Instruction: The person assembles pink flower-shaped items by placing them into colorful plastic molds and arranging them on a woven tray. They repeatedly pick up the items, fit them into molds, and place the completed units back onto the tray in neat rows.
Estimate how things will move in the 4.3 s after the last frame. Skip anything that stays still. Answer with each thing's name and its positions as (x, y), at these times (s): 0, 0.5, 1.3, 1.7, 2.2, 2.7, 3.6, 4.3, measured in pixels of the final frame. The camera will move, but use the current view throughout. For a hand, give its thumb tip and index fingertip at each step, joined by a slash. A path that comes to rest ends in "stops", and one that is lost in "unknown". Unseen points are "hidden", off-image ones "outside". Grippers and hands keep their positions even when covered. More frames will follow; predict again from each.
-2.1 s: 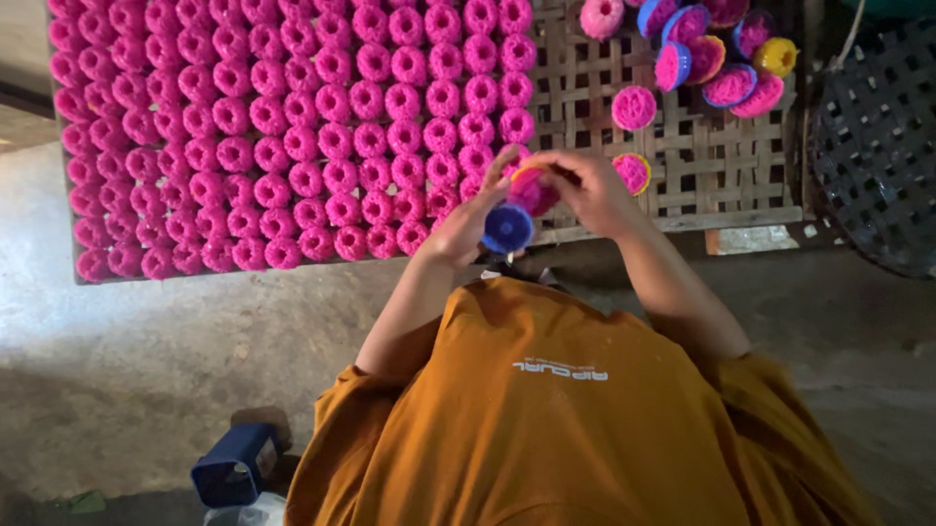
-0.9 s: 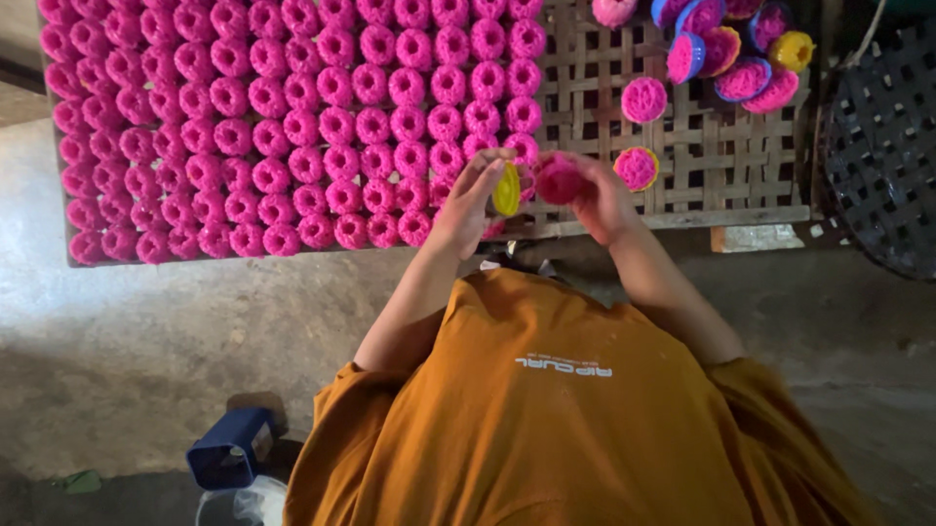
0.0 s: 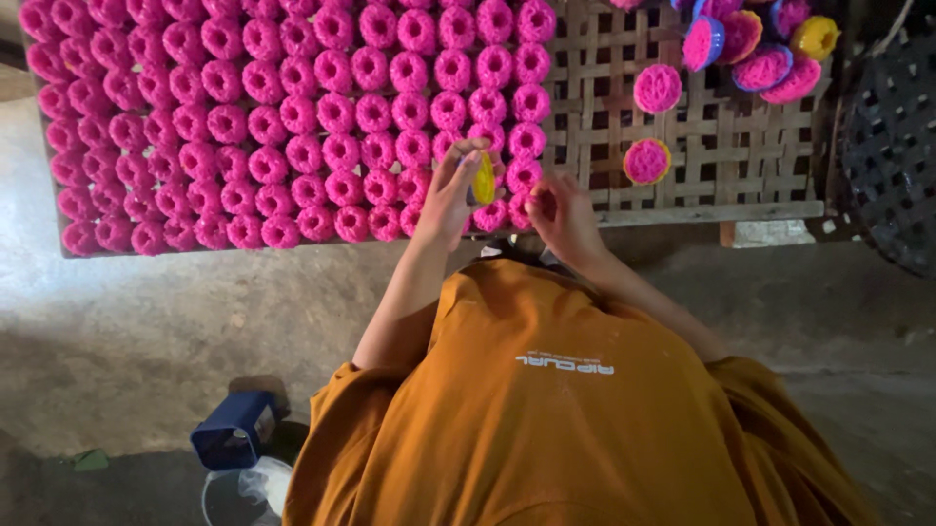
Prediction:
stack of blue, yellow and pink molds: (481, 177) (521, 160) (553, 82) (516, 60) (578, 88) (553, 88) (492, 76) (525, 81)
pink flower-shaped piece: (657, 88) (622, 94) (596, 71) (605, 63) (605, 63) (605, 63) (605, 63) hidden
pink flower-shaped piece: (701, 42) (701, 42) (652, 70) (636, 79) (599, 77) (583, 97) (621, 90) (621, 90)
pink flower-shaped piece: outside outside outside outside outside outside hidden (581, 72)
left hand: (473, 154)/(485, 145) (511, 128)/(525, 127) (564, 85)/(564, 58) (550, 69)/(524, 30) (561, 70)/(586, 51) (569, 87)/(563, 64) (528, 77)/(496, 57) (530, 78)/(529, 61)
right hand: (526, 203)/(535, 198) (588, 106)/(622, 41) (597, 95)/(600, 68) (631, 104)/(627, 51) (615, 115)/(613, 37) (586, 125)/(593, 96) (595, 43)/outside (591, 87)/(575, 66)

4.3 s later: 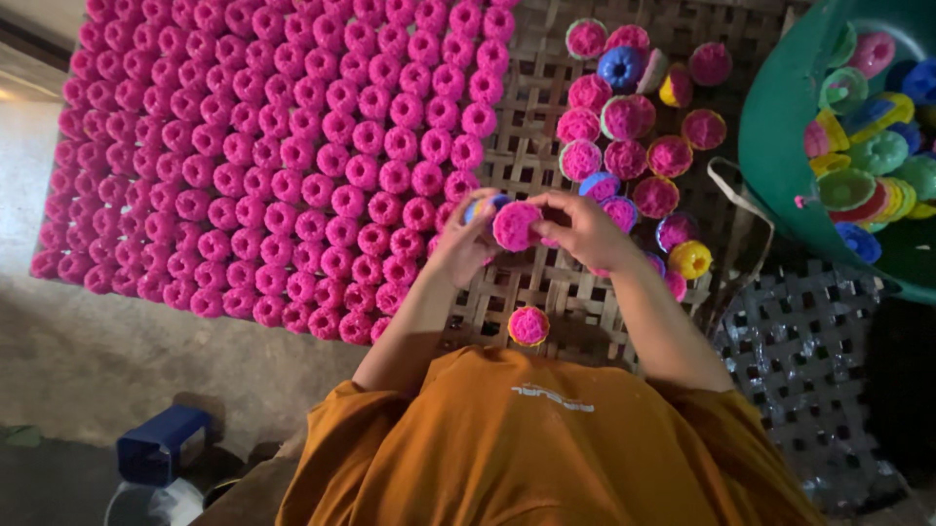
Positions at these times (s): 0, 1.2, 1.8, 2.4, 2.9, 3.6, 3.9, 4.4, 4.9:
stack of blue, yellow and pink molds: (484, 212) (490, 197) (503, 197) (473, 175) (505, 181) (494, 161) (511, 171) (509, 180) (497, 165)
pink flower-shaped piece: hidden hidden hidden hidden (528, 162) (527, 163) (541, 187) (539, 200) hidden
left hand: (487, 211)/(490, 196) (504, 209)/(461, 166) (510, 198)/(509, 178) (492, 190)/(457, 144) (499, 167)/(492, 147) (509, 168)/(486, 141) (525, 183)/(506, 150) (525, 187)/(507, 157) (521, 188)/(494, 146)
right hand: (535, 229)/(525, 209) (562, 201)/(581, 156) (528, 232)/(534, 174) (566, 156)/(569, 141) (552, 162)/(535, 133) (562, 170)/(559, 155) (541, 183)/(542, 170) (530, 204)/(537, 181) (570, 180)/(562, 161)

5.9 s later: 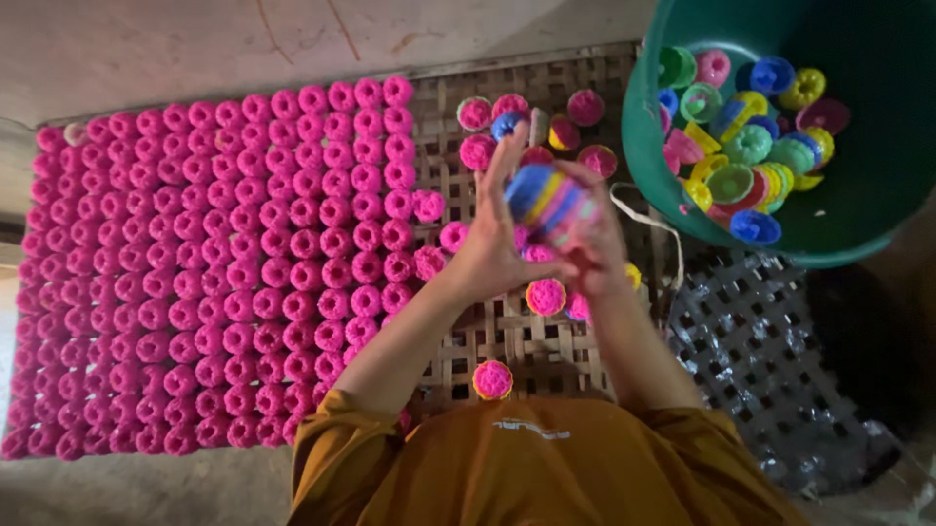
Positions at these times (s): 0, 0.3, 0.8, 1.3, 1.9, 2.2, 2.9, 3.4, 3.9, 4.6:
stack of blue, yellow and pink molds: (550, 202) (758, 143) (861, 120) hidden hidden hidden hidden hidden hidden hidden
stack of green and pink molds: hidden hidden hidden hidden (465, 188) (470, 197) (433, 176) (466, 208) (443, 185) (439, 215)
green plastic basin of molds: (782, 114) (782, 114) (848, 92) (738, 96) stops
pink flower-shaped piece: hidden hidden hidden hidden (542, 185) (478, 192) (537, 157) (557, 155) stops
pink flower-shaped piece: hidden hidden hidden hidden hidden hidden hidden (479, 200) (496, 164) (527, 181)
left hand: (564, 263)/(504, 146) (543, 202)/(517, 151) (486, 196)/(473, 163) (519, 94)/(504, 68) (473, 176)/(464, 169) (458, 176)/(475, 167) (444, 175)/(441, 163) (452, 189)/(473, 184) (431, 178)/(433, 167) (423, 193)/(440, 184)
right hand: (586, 228)/(583, 164) (698, 163)/(767, 124) (756, 231)/(767, 200) (558, 80)/(577, 36) (527, 205)/(520, 166) (496, 210)/(496, 185) (522, 195)/(528, 156) (482, 224)/(476, 177) (502, 183)/(510, 167) (444, 232)/(441, 160)

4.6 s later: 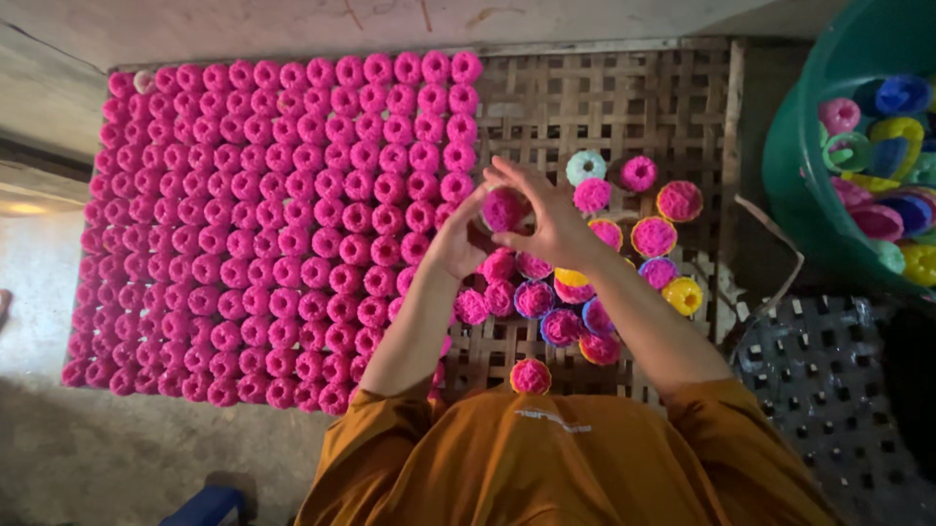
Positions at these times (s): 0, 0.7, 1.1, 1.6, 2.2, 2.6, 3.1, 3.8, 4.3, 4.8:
stack of green and pink molds: (490, 216) (450, 193) (480, 221) (501, 219) (497, 200) (509, 201) (511, 215) (495, 210) (470, 200) (446, 211)
pink flower-shaped piece: (503, 209) (530, 192) (524, 167) stops
pink flower-shaped piece: hidden hidden (499, 206) (524, 227) (589, 190) hidden hidden hidden hidden hidden
pink flower-shaped piece: hidden hidden hidden hidden hidden hidden (527, 211) (536, 205) (559, 177) (559, 177)
pink flower-shaped piece: hidden hidden hidden hidden hidden hidden hidden (518, 257) (517, 257) (464, 204)
left hand: (477, 193)/(494, 184) (474, 193)/(450, 174) (475, 203)/(474, 190) (510, 217)/(509, 201) (498, 191)/(488, 178) (499, 188)/(496, 180) (496, 193)/(525, 189) (497, 207)/(498, 191) (482, 200)/(453, 176) (447, 208)/(436, 199)
right hand: (496, 238)/(502, 164) (531, 196)/(539, 171) (488, 239)/(501, 175) (524, 235)/(526, 216) (614, 168)/(604, 147) (553, 183)/(565, 168) (545, 205)/(540, 192) (546, 209)/(547, 193) (519, 270)/(504, 239) (510, 246)/(497, 211)

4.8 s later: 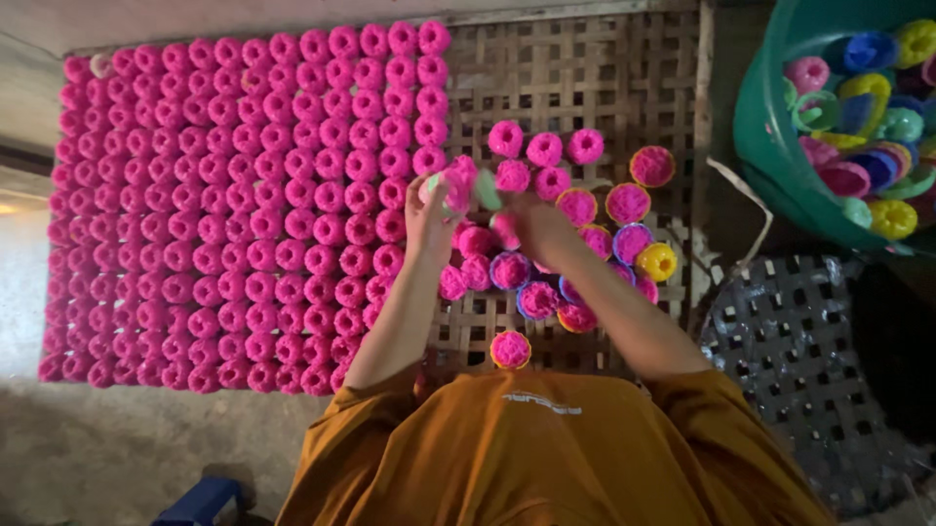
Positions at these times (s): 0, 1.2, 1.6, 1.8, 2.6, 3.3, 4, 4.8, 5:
stack of green and pink molds: (442, 190) (463, 188) (572, 129) (885, 76) hidden hidden hidden hidden hidden
stack of yellow molds: hidden hidden hidden hidden (559, 203) (541, 204) (549, 221) (530, 184) (564, 205)
pink flower-shaped piece: hidden hidden hidden hidden hidden hidden (584, 219) (639, 140) (664, 149)
pink flower-shaped piece: hidden hidden hidden hidden hidden hidden hidden (612, 198) (587, 203)
left hand: (443, 187)/(431, 178) (483, 204)/(452, 162) (531, 156)/(524, 100) (631, 221)/(645, 155) (583, 229)/(574, 165) (545, 224)/(549, 174) (544, 200)/(574, 189) (552, 187)/(543, 166) (558, 189)/(576, 180)
right hand: (508, 226)/(494, 190) (528, 181)/(532, 154) (563, 173)/(597, 117) (795, 119)/outside (596, 216)/(594, 189) (597, 204)/(592, 181) (565, 251)/(574, 180) (597, 207)/(625, 163) (579, 231)/(608, 162)

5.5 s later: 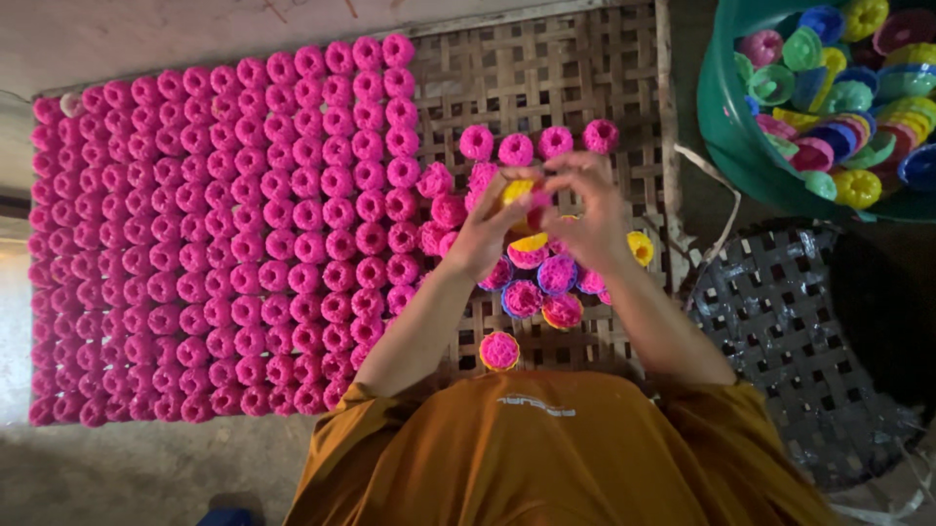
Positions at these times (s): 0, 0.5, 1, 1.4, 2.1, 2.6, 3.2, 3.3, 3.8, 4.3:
stack of yellow molds: (521, 203) (483, 199) (499, 210) (508, 208) (466, 206) (490, 215) (496, 226) (503, 221) (456, 202) (473, 223)
pink flower-shaped piece: (538, 209) (521, 180) stops
pink flower-shaped piece: hidden (568, 165) (534, 190) (536, 216) (570, 168) stops
pink flower-shaped piece: hidden hidden hidden hidden (534, 215) (528, 220) (515, 224) (526, 231) (578, 197) (572, 201)
pink flower-shaped piece: hidden hidden hidden hidden hidden hidden hidden hidden (559, 233) (500, 222)
left hand: (526, 194)/(533, 177) (474, 183)/(479, 170) (483, 191)/(501, 180) (515, 211)/(521, 181) (486, 205)/(476, 184) (485, 201)/(491, 187) (497, 218)/(512, 200) (507, 219)/(516, 199) (480, 206)/(467, 181) (479, 215)/(487, 194)
right hand: (546, 208)/(553, 194) (572, 190)/(581, 167) (535, 209)/(536, 171) (528, 223)/(530, 203) (528, 227)/(534, 212) (520, 240)/(530, 204) (525, 238)/(529, 216) (527, 243)/(528, 220) (559, 207)/(559, 186) (501, 252)/(507, 189)

